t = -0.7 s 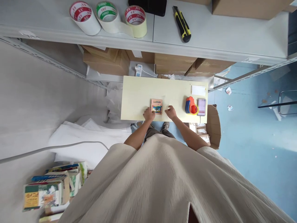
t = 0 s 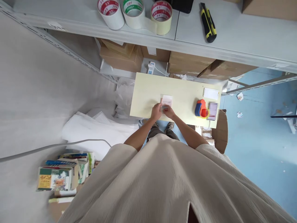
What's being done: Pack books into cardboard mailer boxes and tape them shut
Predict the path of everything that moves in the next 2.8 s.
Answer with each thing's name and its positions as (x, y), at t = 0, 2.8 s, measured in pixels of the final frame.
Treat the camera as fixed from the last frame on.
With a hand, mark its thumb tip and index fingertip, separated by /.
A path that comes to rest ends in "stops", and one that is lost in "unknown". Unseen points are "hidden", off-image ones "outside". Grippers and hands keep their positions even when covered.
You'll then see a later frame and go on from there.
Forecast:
left hand: (159, 109)/(163, 105) (164, 101)/(164, 101)

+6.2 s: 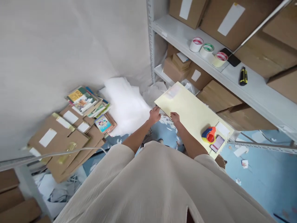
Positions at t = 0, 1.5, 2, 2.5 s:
brown cardboard box with white labels: (52, 140) (23, 161) outside outside
left hand: (159, 115)/(161, 109) (83, 153)/(81, 148) (49, 158)/(47, 155) (53, 126)/(55, 125)
right hand: (169, 113)/(170, 113) (82, 143)/(86, 140) (45, 143)/(52, 138) (71, 103)/(80, 98)

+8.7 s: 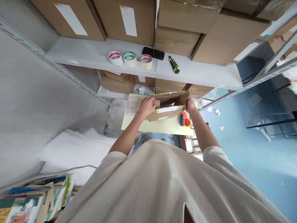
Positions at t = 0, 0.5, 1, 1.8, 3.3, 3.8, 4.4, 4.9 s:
brown cardboard box with white labels: (167, 107) (169, 108) (166, 105) (164, 110) (158, 109) stops
blue and orange tape dispenser: (185, 119) (185, 119) (185, 119) (185, 119) (185, 119) (185, 119) (185, 118) (181, 112)
left hand: (157, 104)/(157, 101) (167, 123)/(169, 113) (164, 112)/(163, 95) (155, 105)/(160, 99) (159, 116)/(155, 103) (165, 116)/(162, 105) stops

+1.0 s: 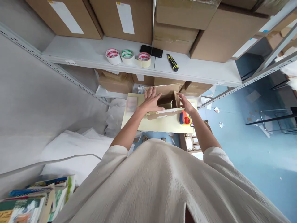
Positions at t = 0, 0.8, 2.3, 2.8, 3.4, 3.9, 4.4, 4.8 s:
brown cardboard box with white labels: (165, 103) (164, 108) (157, 107) (157, 108) (157, 108) (159, 108) stops
blue and orange tape dispenser: (185, 118) (185, 118) (185, 118) (185, 118) (185, 116) (180, 110) (174, 101) (173, 102)
left hand: (163, 110)/(162, 94) (154, 104)/(159, 97) (158, 114)/(154, 102) (164, 115)/(161, 104) (162, 114)/(160, 105) (164, 114)/(162, 104) (161, 110)/(163, 103) (166, 96)/(166, 95)
right hand: (181, 94)/(176, 93) (174, 100)/(176, 100) unknown

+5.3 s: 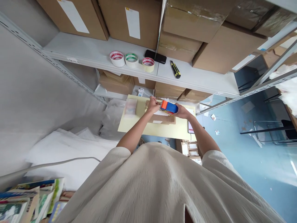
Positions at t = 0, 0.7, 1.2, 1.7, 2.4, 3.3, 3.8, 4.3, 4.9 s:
blue and orange tape dispenser: (169, 107) (168, 106) (164, 107) (163, 106) (163, 107) (180, 107) (194, 113) (181, 113) (184, 114)
left hand: (158, 105)/(157, 99) (139, 105)/(135, 100) (139, 109)/(135, 105) (144, 112)/(143, 108) (145, 107)/(146, 107) (158, 115)/(153, 102) (157, 115)/(154, 102) (159, 117)/(154, 102) (160, 117)/(154, 102)
right hand: (169, 115)/(172, 108) (170, 114)/(174, 107) (171, 113)/(171, 107) (172, 112)/(171, 107) (171, 112)/(171, 107) (185, 114)/(185, 109) (200, 119)/(197, 115) (184, 120)/(181, 113) (183, 115)/(185, 116)

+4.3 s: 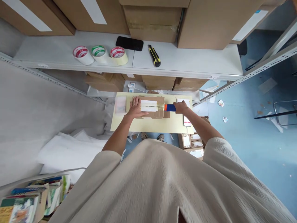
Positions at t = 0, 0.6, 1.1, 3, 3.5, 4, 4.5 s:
brown cardboard box with white labels: (150, 107) (150, 107) (147, 107) (146, 102) (149, 106) (152, 107) (148, 106)
blue and orange tape dispenser: (170, 108) (175, 108) (172, 114) (169, 119) stops
left hand: (148, 113)/(141, 97) (149, 113)/(141, 97) (148, 111)/(142, 97) (125, 97)/(131, 100) (133, 103)/(133, 99) (142, 117)/(148, 112) (143, 119)/(137, 103)
right hand: (176, 113)/(174, 107) (175, 108)/(179, 109) (173, 112)/(175, 112) (169, 100)/(164, 100) (171, 101)/(169, 100) (159, 115)/(159, 106) (156, 115)/(155, 94)

